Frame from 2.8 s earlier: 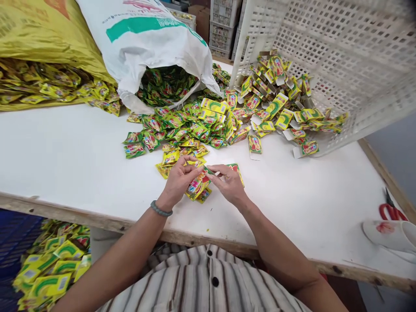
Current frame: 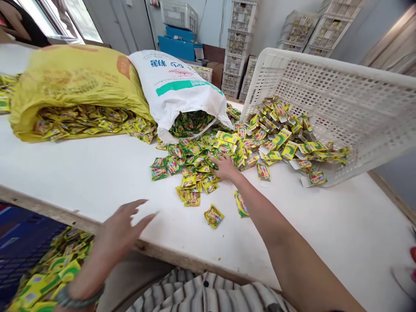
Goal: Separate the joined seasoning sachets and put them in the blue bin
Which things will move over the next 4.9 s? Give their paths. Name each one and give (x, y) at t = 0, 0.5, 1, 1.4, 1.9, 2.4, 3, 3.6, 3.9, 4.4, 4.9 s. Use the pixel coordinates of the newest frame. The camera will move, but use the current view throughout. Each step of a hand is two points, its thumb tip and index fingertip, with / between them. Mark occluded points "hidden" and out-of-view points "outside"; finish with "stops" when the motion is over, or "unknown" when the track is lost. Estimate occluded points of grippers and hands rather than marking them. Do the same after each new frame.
small yellow-green carton: (241, 204) (241, 204) (241, 204) (241, 204) (241, 204) (241, 204) (232, 194) (223, 210) (222, 213) (222, 210) (222, 206)
yellow seasoning sachet: (213, 217) (214, 209) (203, 196) (221, 191) (228, 193) (261, 191) (254, 192) (248, 197) (244, 195) (239, 193) hidden
green seasoning sachet: hidden (233, 184) (236, 190) (240, 191) (237, 195) (261, 190) (253, 191) (249, 196) (244, 194) (239, 192) hidden
right hand: (215, 171)/(210, 158) (230, 185)/(228, 186) (233, 193)/(235, 194) (235, 193)/(235, 195) (232, 192)/(229, 189) (257, 186)/(257, 186) (250, 188)/(248, 186) (243, 196)/(243, 195) (239, 195)/(239, 186) (240, 193)/(239, 178) (234, 193)/(240, 176)

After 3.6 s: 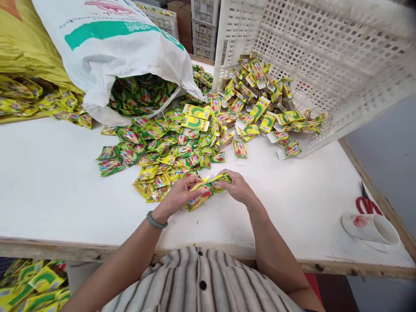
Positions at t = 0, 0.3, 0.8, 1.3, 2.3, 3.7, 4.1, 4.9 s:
small yellow-green carton: (200, 194) (199, 197) (199, 194) (198, 190) (196, 186) (157, 202) hidden hidden
yellow seasoning sachet: (220, 182) (215, 180) (209, 179) hidden hidden hidden hidden hidden
green seasoning sachet: (222, 180) (217, 179) (210, 177) hidden hidden hidden hidden hidden
green seasoning sachet: hidden hidden hidden hidden hidden hidden (191, 179) (201, 186)
left hand: (210, 191)/(208, 189) (210, 194)/(208, 191) (207, 188)/(205, 184) (203, 181)/(202, 176) (198, 177)/(192, 168) (162, 189)/(158, 180) (57, 222)/(55, 224) (160, 176)/(158, 175)
right hand: (215, 181)/(215, 179) (210, 181)/(211, 170) (211, 179)/(209, 162) (203, 180)/(209, 160) (202, 181)/(201, 174) (202, 180)/(199, 171) (187, 189)/(182, 180) (195, 184)/(199, 183)

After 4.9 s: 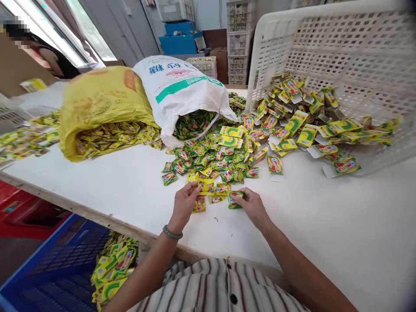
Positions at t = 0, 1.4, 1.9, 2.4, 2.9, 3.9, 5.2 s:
small yellow-green carton: (275, 166) hidden (231, 185) (229, 203) (231, 205) (229, 208) (225, 197)
green seasoning sachet: (236, 199) hidden (239, 198) (246, 204) (249, 198) (245, 194) hidden
yellow seasoning sachet: (205, 186) hidden (234, 197) (243, 207) (247, 200) (243, 196) hidden
left hand: (204, 186)/(201, 185) (228, 184)/(226, 181) (228, 188)/(225, 186) (234, 200)/(233, 197) (235, 199)/(235, 193) (236, 200)/(235, 195) (230, 193)/(226, 180)

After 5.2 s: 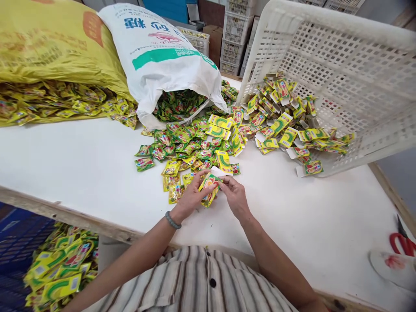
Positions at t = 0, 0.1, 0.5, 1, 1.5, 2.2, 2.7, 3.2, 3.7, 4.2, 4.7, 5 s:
small yellow-green carton: (209, 189) (210, 191) (208, 195) (210, 198) (208, 198) (207, 197) (169, 198) hidden hidden hidden hidden hidden
small yellow-green carton: (224, 161) (224, 161) (224, 161) (224, 161) (224, 161) (224, 161) (224, 161) (218, 167) (161, 194) (166, 210) (157, 222) (165, 217)
green seasoning sachet: hidden hidden hidden hidden hidden hidden hidden hidden (200, 193) (200, 191) (183, 203) (183, 195)
left hand: (215, 185)/(212, 172) (217, 189)/(215, 177) (215, 186)/(208, 177) (216, 187)/(211, 180) (215, 187)/(214, 183) (212, 184)/(209, 180) (175, 188)/(173, 180) (154, 190)/(143, 164) (164, 191)/(162, 182) (172, 206)/(173, 196) (166, 211)/(172, 203) (171, 205)/(176, 197)
right hand: (219, 184)/(218, 180) (219, 186)/(218, 188) (219, 186)/(214, 184) (219, 186)/(219, 186) (218, 188)/(214, 184) (217, 195)/(211, 183) (218, 187)/(215, 171) (232, 174)/(228, 168) (204, 186)/(205, 182) (193, 193)/(200, 190) (177, 203)/(185, 205) (180, 191)/(186, 194)

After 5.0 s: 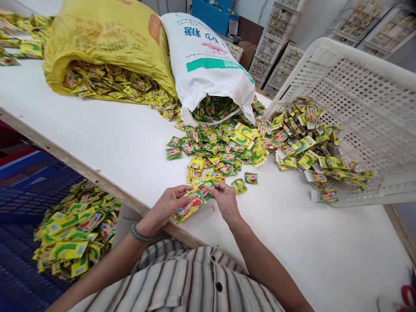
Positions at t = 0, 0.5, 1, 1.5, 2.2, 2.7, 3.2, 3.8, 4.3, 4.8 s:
small yellow-green carton: (189, 205) (191, 195) (198, 202) (204, 209) (205, 207) (204, 212) (207, 210) (207, 212) (213, 207) (220, 198)
yellow seasoning sachet: (214, 177) (219, 174) (219, 191) (221, 201) hidden hidden hidden hidden hidden hidden
left hand: (199, 195)/(198, 190) (200, 189)/(195, 184) (209, 196)/(206, 189) (214, 204)/(214, 198) (215, 202)/(213, 194) (216, 204)/(214, 197) (215, 202)/(214, 195) (217, 202)/(217, 195) (222, 196)/(219, 187) (229, 190)/(226, 183)
right hand: (206, 186)/(208, 190) (218, 183)/(213, 173) (222, 190)/(218, 187) (219, 201)/(216, 191) (221, 195)/(226, 184) (219, 205)/(224, 190) (221, 210)/(227, 192) (221, 208)/(223, 194) (222, 197)/(223, 183) (229, 191)/(226, 191)

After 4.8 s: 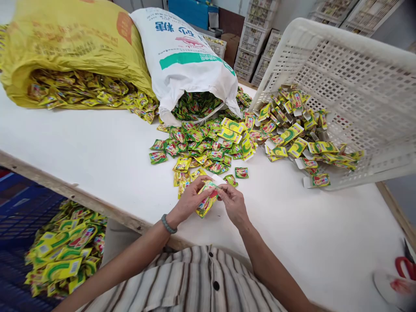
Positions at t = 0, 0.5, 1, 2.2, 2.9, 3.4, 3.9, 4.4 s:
green seasoning sachet: (231, 181) (231, 181) (231, 181) (227, 185) (223, 191) (222, 196) (224, 188) (220, 192)
yellow seasoning sachet: hidden hidden hidden (187, 190) (197, 191) (215, 197) stops
left hand: (215, 189)/(213, 181) (212, 190)/(205, 183) (214, 194)/(209, 189) unknown
right hand: (216, 190)/(214, 190) (217, 190)/(210, 189) (216, 193)/(214, 191) (223, 188)/(222, 177) (224, 190)/(221, 189) (222, 197)/(221, 189) (223, 191)/(227, 184) (219, 194)/(224, 185)

